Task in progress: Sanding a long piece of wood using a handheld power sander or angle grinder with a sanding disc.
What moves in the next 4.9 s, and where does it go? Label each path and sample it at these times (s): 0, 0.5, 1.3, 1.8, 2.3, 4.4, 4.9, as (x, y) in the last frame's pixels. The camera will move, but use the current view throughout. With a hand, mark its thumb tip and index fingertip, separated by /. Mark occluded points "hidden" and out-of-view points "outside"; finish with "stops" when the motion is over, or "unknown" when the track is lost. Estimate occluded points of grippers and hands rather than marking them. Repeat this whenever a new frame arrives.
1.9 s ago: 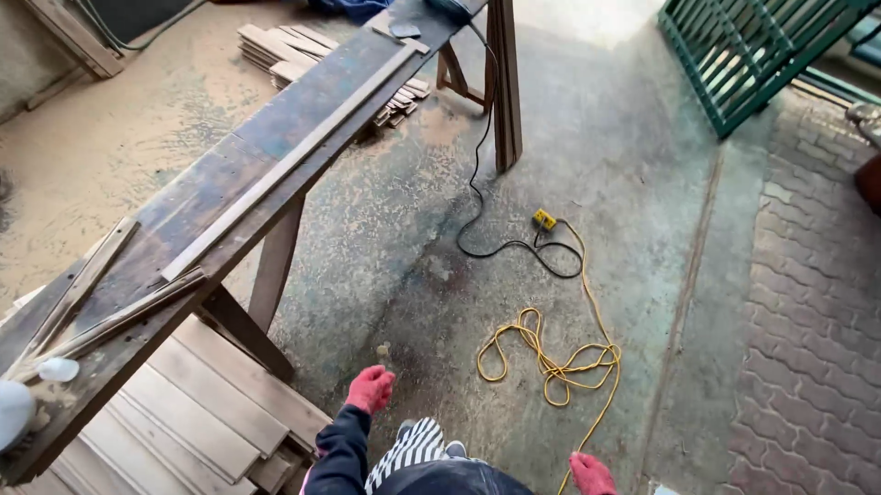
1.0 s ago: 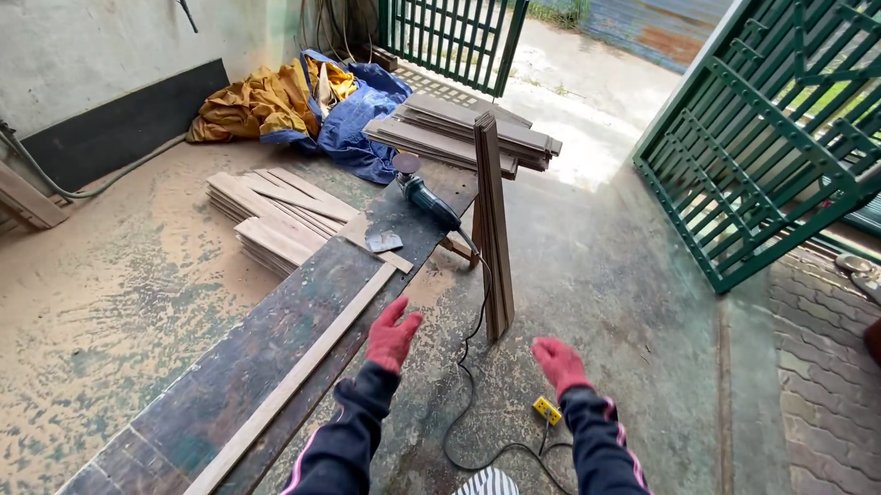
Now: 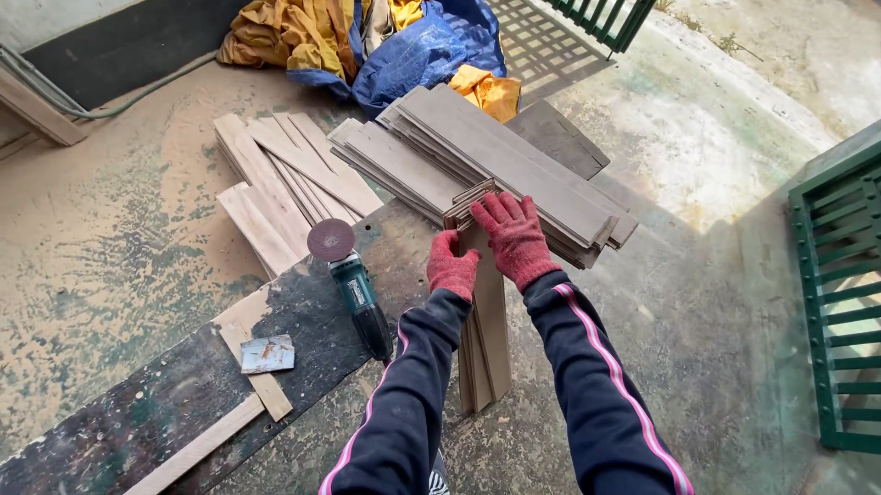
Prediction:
long wide wooden plank: (491, 313) (555, 420) outside outside outside outside outside
left hand: (477, 249)/(460, 236) (460, 432)/(451, 412) outside outside outside outside outside
right hand: (495, 246)/(473, 205) (588, 442)/(590, 424) unknown

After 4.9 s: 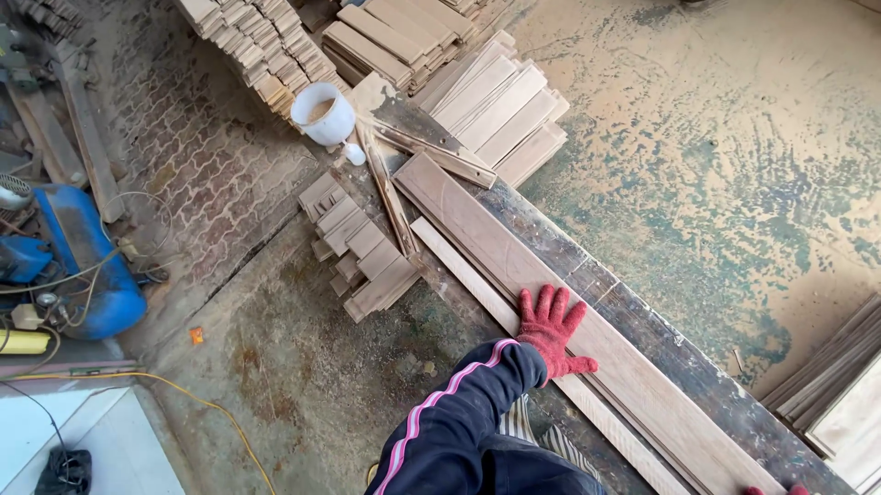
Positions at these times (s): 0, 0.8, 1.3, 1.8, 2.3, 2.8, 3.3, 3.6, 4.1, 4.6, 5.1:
long wide wooden plank: (606, 346) (630, 360) (646, 392) (618, 372) (421, 232) stops
teal angle grinder with sanding disc: outside outside outside outside outside outside (573, 487) (389, 347) (371, 333) (409, 318) (472, 327)
left hand: (597, 365)/(579, 306) (576, 352)/(575, 308) (601, 365)/(599, 315) (584, 354)/(579, 305) (529, 369)/(522, 320) (598, 424)/(595, 374) outside (426, 389)/(479, 327) (416, 337)/(444, 324) (440, 373)/(475, 351) (480, 391)/(505, 378)

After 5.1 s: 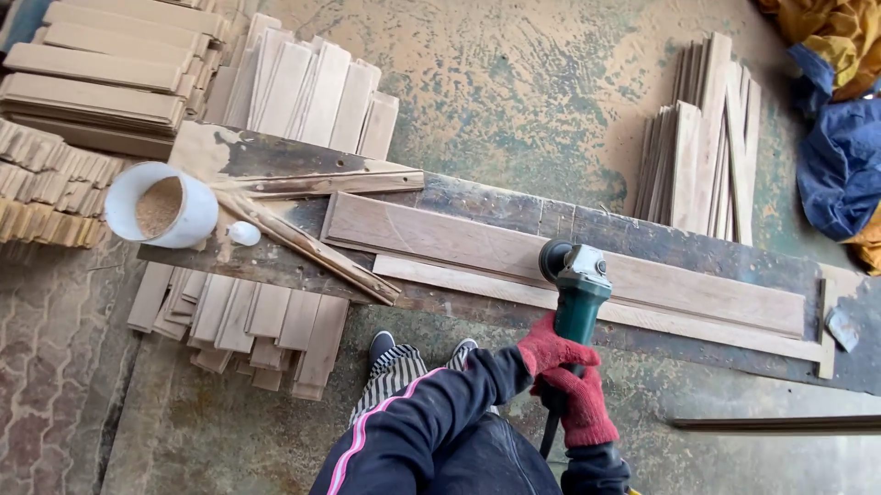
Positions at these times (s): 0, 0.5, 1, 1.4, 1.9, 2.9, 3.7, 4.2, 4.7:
teal angle grinder with sanding disc: (575, 313) (570, 312) (570, 305) (565, 299) (552, 297) (521, 284) (487, 274) (467, 269) (441, 262)
left hand: (590, 360)/(578, 335) (580, 351)/(573, 327) (581, 345)/(572, 321) (576, 339)/(567, 317) (565, 336)/(556, 313) (534, 319)/(526, 297) (499, 308)/(496, 289) (481, 304)/(480, 283) (458, 294)/(457, 276)
right hand: (552, 376)/(556, 360) (544, 367)/(558, 343) (544, 360)/(555, 343) (539, 354)/(548, 339) (528, 353)/(538, 336) (501, 340)/(507, 327) (468, 331)/(473, 319) (449, 329)/(459, 316) (426, 323)/(436, 310)

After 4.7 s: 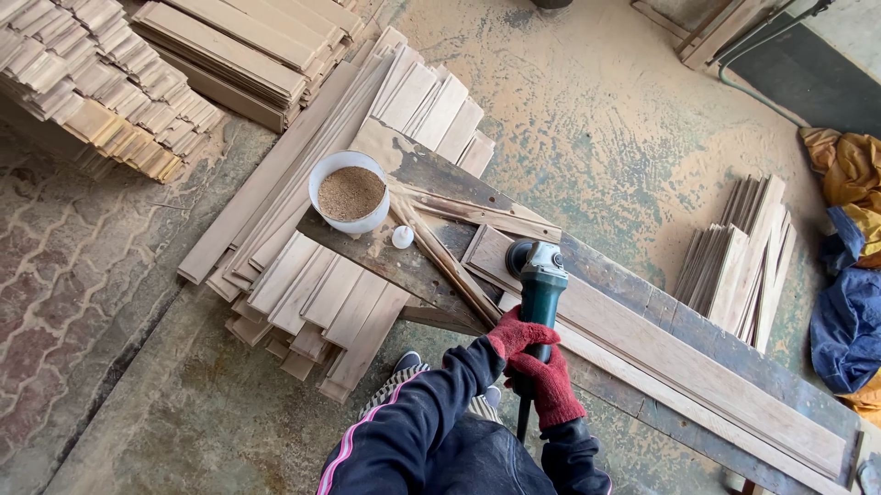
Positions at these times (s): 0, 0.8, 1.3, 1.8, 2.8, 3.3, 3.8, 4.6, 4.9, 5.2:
teal angle grinder with sanding disc: (540, 302) (514, 285) (532, 294) (615, 348) (551, 308) (588, 336) (569, 322) (580, 328) (528, 301) (503, 288)
left hand: (551, 338)/(543, 319) (528, 319)/(521, 298) (545, 329)/(537, 312) (621, 382)/(608, 362) (566, 331)/(545, 316) (597, 365)/(578, 345) (583, 357)/(572, 340) (592, 363)/(578, 346) (545, 328)/(526, 313) (521, 312)/(504, 300)
right hand: (517, 357)/(521, 346) (497, 342)/(502, 331) (513, 352)/(515, 342) (589, 396)/(588, 384) (546, 369)/(556, 359) (566, 391)/(574, 384) (560, 384)/(560, 369) (563, 386)/(560, 378) (514, 363)/(523, 353) (490, 351)/(501, 340)

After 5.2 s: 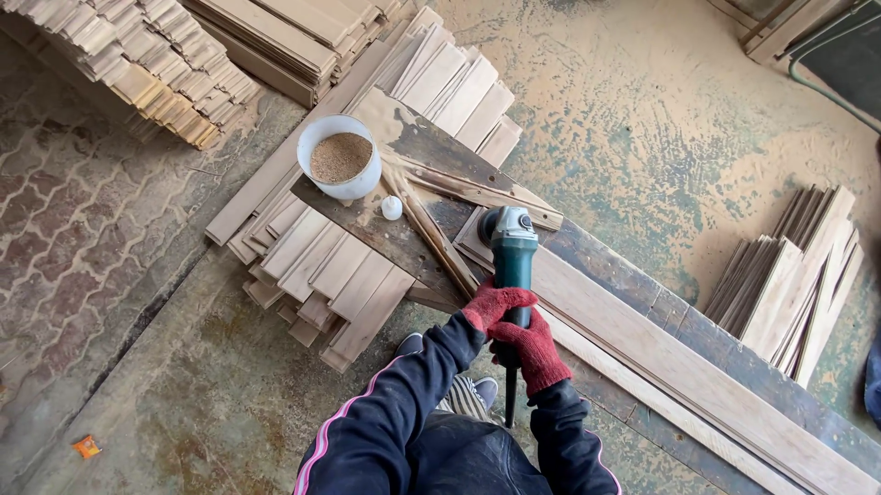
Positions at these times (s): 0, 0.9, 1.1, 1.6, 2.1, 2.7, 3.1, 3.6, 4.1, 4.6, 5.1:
teal angle grinder with sanding disc: (513, 268) (653, 369) (666, 386) (599, 355) (517, 301) (507, 293) (615, 366) (542, 318) (579, 334) (541, 294) (683, 391)
left hand: (531, 295)/(517, 283) (656, 407)/(642, 386) (670, 428)/(653, 402) (602, 395)/(593, 373) (522, 339)/(520, 322) (520, 322)/(509, 305) (611, 406)/(603, 382) (555, 352)/(549, 336) (583, 373)/(576, 355) (552, 317)/(534, 301) (670, 417)/(654, 391)
right hand: (491, 327)/(505, 319) (619, 418)/(617, 406) (627, 433)/(625, 420) (563, 407)/(563, 396) (483, 357)/(490, 345) (473, 349)/(488, 344) (570, 409)/(573, 395) (526, 379)/(531, 364) (543, 387)/(547, 375) (525, 355)/(537, 345) (650, 428)/(659, 429)

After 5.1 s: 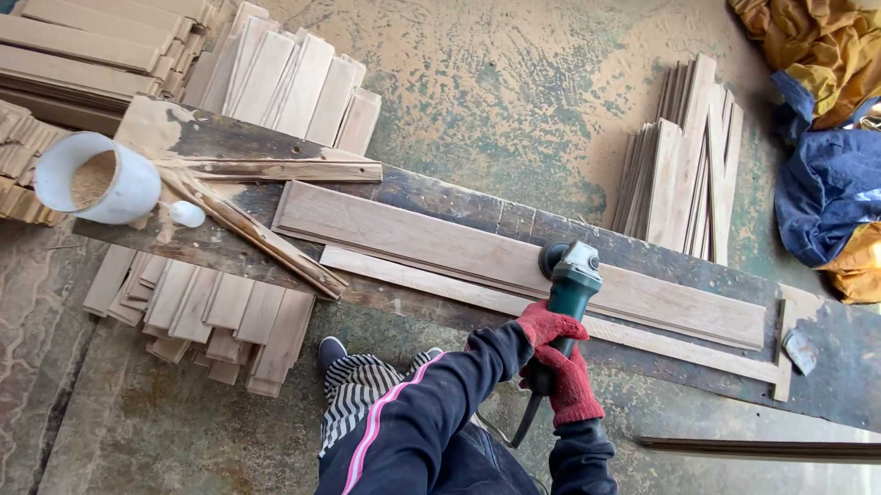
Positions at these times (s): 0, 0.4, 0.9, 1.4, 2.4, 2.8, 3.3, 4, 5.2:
teal angle grinder with sanding disc: (569, 300) (519, 287) (548, 286) (493, 283) (493, 278) (553, 299) (479, 295) (459, 280) (421, 267)
left hand: (575, 327)/(562, 307) (536, 320)/(527, 307) (561, 319)/(549, 307) (517, 302)/(504, 292) (515, 292)/(506, 282) (572, 321)/(560, 310) (503, 313)/(495, 303) (487, 289)/(471, 285) (436, 284)/(432, 277)
right hand: (527, 349)/(540, 345) (504, 347)/(506, 336) (527, 342)/(526, 334) (486, 348)/(495, 334) (489, 342)/(492, 328) (541, 344)/(531, 345) (478, 348)/(480, 345) (456, 336)/(471, 330) (407, 318)/(410, 318)

